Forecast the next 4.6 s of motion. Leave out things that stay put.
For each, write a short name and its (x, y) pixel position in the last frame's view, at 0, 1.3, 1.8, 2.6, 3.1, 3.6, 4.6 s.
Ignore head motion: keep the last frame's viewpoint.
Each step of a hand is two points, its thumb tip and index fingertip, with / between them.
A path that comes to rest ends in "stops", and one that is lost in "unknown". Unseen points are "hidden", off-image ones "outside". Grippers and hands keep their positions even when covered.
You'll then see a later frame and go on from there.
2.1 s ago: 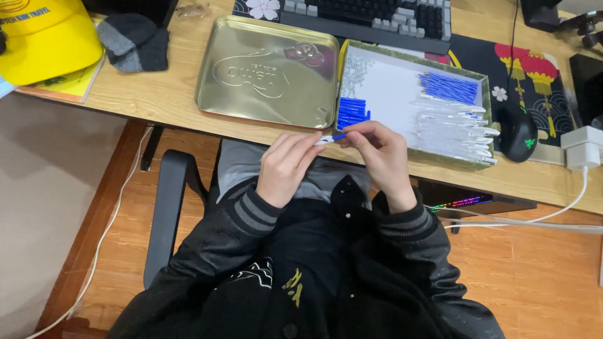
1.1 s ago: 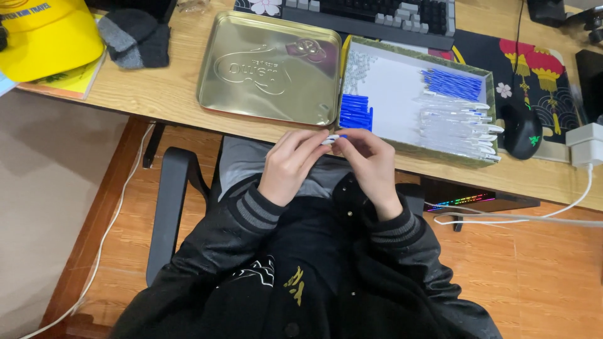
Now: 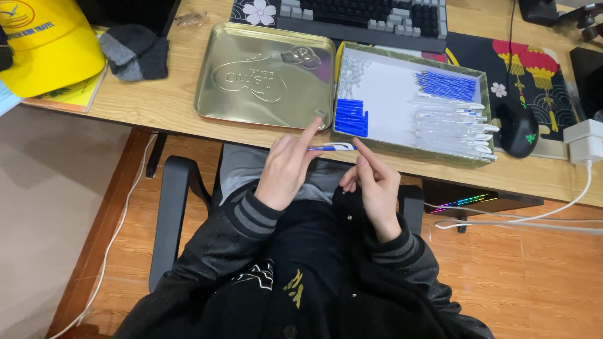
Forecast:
blue and white pen: (325, 148) (212, 52) (212, 50) (212, 52) (207, 60) stops
clear pen barrel with white clip: hidden hidden hidden hidden (375, 113) (294, 88) (301, 99)
left hand: (321, 148)/(319, 120) (250, 74)/(227, 59) (254, 72)/(226, 52) (260, 79)/(245, 58) (356, 127)/(362, 98) (260, 102)/(266, 101) (301, 135)/(308, 101)
right hand: (362, 158)/(355, 138) (390, 154)/(378, 144) (454, 116)/(454, 110) (458, 125)/(456, 126) (385, 126)/(385, 117) (366, 65)/(364, 73) (378, 79)/(384, 79)

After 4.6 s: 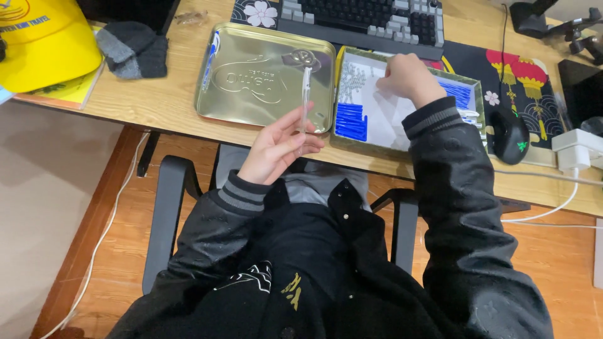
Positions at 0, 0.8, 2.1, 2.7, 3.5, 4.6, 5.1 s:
clear pen barrel with white clip: (305, 102) (327, 128) (328, 146) (324, 141) (319, 128) (321, 158) (318, 153)
blue ink refill: hidden hidden hidden hidden hidden (380, 125) (361, 129)
left hand: (305, 137)/(312, 104) (326, 144)/(331, 139) (330, 151)/(337, 139) (327, 150)/(331, 139) (318, 143)/(320, 122) (332, 157)/(343, 142) (330, 155)/(336, 136)
right hand: (378, 83)/(384, 84) (333, 146)/(330, 137) (349, 136)/(354, 130) (423, 76)/(424, 82) (443, 76)/(448, 77) (365, 131)/(372, 118) (343, 139)/(346, 131)

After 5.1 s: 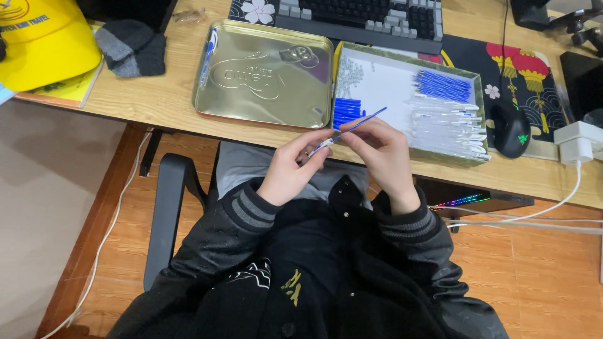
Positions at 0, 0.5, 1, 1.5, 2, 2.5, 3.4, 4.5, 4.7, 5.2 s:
blue pen plunger: hidden hidden (372, 125) (377, 100) (333, 132) (335, 135) (330, 139) (330, 138) hidden hidden
left hand: (327, 150)/(333, 131) (318, 142)/(324, 126) (319, 142)/(326, 128) (322, 142)/(328, 130) (321, 142)/(327, 136) (323, 143)/(325, 135) (324, 146)/(323, 135) (328, 150)/(328, 134) (326, 149)/(328, 134) (318, 144)/(325, 131)
right hand: (339, 135)/(343, 126) (377, 95)/(375, 96) (371, 113)/(368, 114) (376, 96)/(374, 85) (337, 129)/(340, 118) (334, 137)/(333, 125) (337, 137)/(339, 129) (332, 142)/(331, 134) (332, 143)/(329, 135) (343, 152)/(345, 128)

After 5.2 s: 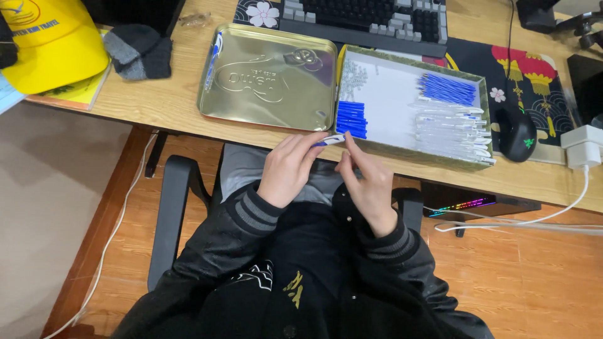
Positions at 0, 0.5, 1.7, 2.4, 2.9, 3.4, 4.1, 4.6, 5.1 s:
clear pen barrel with white clip: (323, 142) (324, 143) (254, 60) (223, 53) (223, 49) (224, 49) (231, 44) (226, 45) (231, 49)
left hand: (320, 147)/(327, 134) (325, 147)/(322, 138) (247, 84)/(248, 65) (250, 75)/(216, 57) (255, 79)/(227, 64) (255, 78)/(224, 60) (255, 74)/(228, 48) (257, 75)/(226, 55) (263, 80)/(236, 59)
right hand: (346, 155)/(347, 131) (357, 157)/(359, 128) (364, 156)/(371, 125) (351, 163)/(355, 135) (347, 164)/(344, 142) (342, 166)/(334, 150) (344, 165)/(334, 152) (340, 166)/(331, 155) (436, 101)/(430, 104)

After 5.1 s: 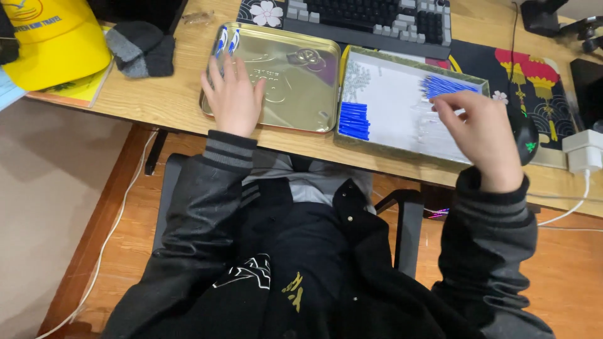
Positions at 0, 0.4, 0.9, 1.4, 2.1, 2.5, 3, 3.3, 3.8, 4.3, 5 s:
clear pen barrel with white clip: hidden hidden hidden hidden (361, 125) (318, 122) (315, 125) (318, 134) (317, 151) stops
small metal spring: hidden hidden hidden hidden hidden hidden hidden (375, 53) (331, 140) hidden hidden
left hand: (263, 79)/(237, 58) (269, 79)/(253, 67) (260, 96)/(264, 90) (262, 98)/(266, 93) (353, 143)/(357, 113) (310, 130)/(310, 126) (314, 132)/(310, 125) (319, 142)/(317, 133) (330, 153)/(331, 139) (324, 148)/(323, 138) (327, 149)/(327, 140)
right hand: (437, 103)/(432, 106) (462, 101)/(463, 117) (447, 110)/(445, 113) (452, 111)/(450, 112) (367, 127)/(363, 120) (365, 66)/(368, 71) (371, 69)/(375, 66) (376, 65)/(369, 52) (336, 140)/(337, 132) (327, 143)/(323, 138) (447, 91)/(449, 89)

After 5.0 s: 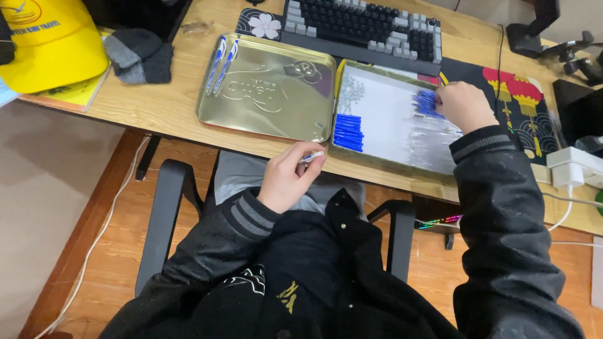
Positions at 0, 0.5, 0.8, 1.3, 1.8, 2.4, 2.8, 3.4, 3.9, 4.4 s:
clear pen barrel with white clip: (310, 157) (307, 157) (304, 159) (305, 164) (307, 170) (307, 166) (303, 159) (300, 161) (303, 160) (307, 163)
blue ink refill: hidden hidden (399, 114) (362, 145) (365, 145) (349, 149) hidden hidden hidden hidden
left hand: (323, 158)/(323, 149) (319, 158)/(319, 152) (318, 155)/(324, 149) (323, 160)/(329, 155) (330, 166)/(334, 159) (326, 164)/(328, 156) (317, 156)/(321, 147) (320, 155)/(325, 148) stops
right hand: (438, 105)/(441, 103) (444, 91)/(447, 91) (398, 112)/(390, 104) (357, 140)/(352, 132) (349, 152)/(348, 141) (333, 158)/(333, 147) (364, 121)/(359, 117) (361, 120)/(360, 116) (343, 149)/(334, 142) (333, 160)/(330, 152)

